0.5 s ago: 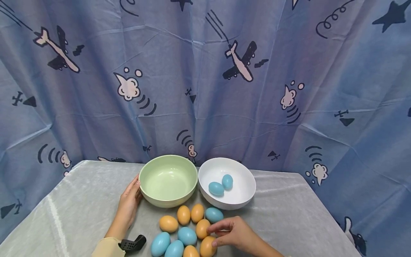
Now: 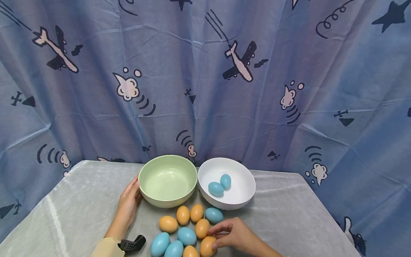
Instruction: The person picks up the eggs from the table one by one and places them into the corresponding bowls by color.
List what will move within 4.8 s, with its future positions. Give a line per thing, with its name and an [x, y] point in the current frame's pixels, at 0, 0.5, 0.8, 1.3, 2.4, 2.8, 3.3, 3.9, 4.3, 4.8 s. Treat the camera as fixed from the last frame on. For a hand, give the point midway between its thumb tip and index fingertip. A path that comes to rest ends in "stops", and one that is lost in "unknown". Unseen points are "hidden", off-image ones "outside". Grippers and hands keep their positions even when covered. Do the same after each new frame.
orange egg: [208, 247] [207, 249] [206, 249] [207, 249] [207, 237] [204, 229] [196, 211] [184, 196] [177, 184] [169, 178]
right hand: [217, 238] [215, 244] [215, 246] [215, 245] [214, 232] [212, 225] [203, 207] [192, 192] [185, 182] [177, 175]

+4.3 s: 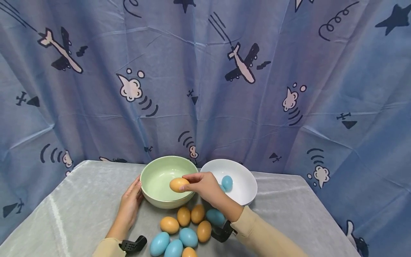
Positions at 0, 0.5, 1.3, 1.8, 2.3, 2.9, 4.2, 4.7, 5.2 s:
orange egg: [179, 185] [171, 178] [165, 179] [164, 186] [165, 189] [164, 191] stops
right hand: [187, 182] [179, 176] [174, 178] [172, 184] [171, 187] [171, 189] [184, 187] [194, 196] [201, 205]

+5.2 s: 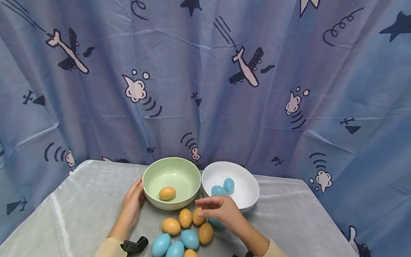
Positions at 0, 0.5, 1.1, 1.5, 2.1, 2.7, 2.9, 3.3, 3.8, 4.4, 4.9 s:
orange egg: [205, 233] [205, 233] [205, 233] [205, 233] [206, 233] [207, 235] [207, 235] [207, 237] [209, 238] [209, 237] [206, 219]
right hand: [204, 207] [212, 219] [213, 223] [213, 223] [210, 227] [210, 232] [210, 233] [209, 235] [213, 237] [213, 236] [211, 218]

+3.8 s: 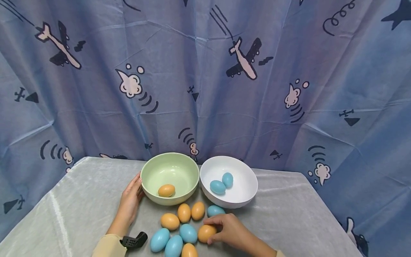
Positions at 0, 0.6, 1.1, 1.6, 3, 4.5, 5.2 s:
orange egg: [207, 233] [207, 232] [204, 215] [194, 195] [174, 172] [170, 177] [171, 180]
right hand: [212, 232] [212, 231] [209, 213] [199, 193] [181, 170] [177, 176] [177, 179]

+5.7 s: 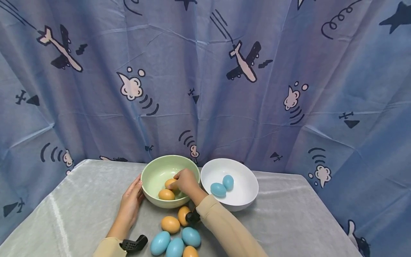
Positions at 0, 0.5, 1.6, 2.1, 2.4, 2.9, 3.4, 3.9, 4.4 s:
right hand: [178, 183] [178, 184] [181, 177] [197, 208] [200, 225] [201, 245] [200, 251] [198, 253] [196, 253]

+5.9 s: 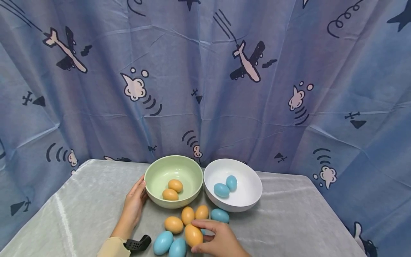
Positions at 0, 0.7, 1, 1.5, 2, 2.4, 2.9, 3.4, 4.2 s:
orange egg: [193, 236] [190, 212] [189, 202] [185, 191] [184, 186] [181, 186] [180, 188] [180, 190] [177, 194]
right hand: [198, 234] [195, 209] [194, 200] [190, 189] [189, 185] [186, 184] [185, 189] stops

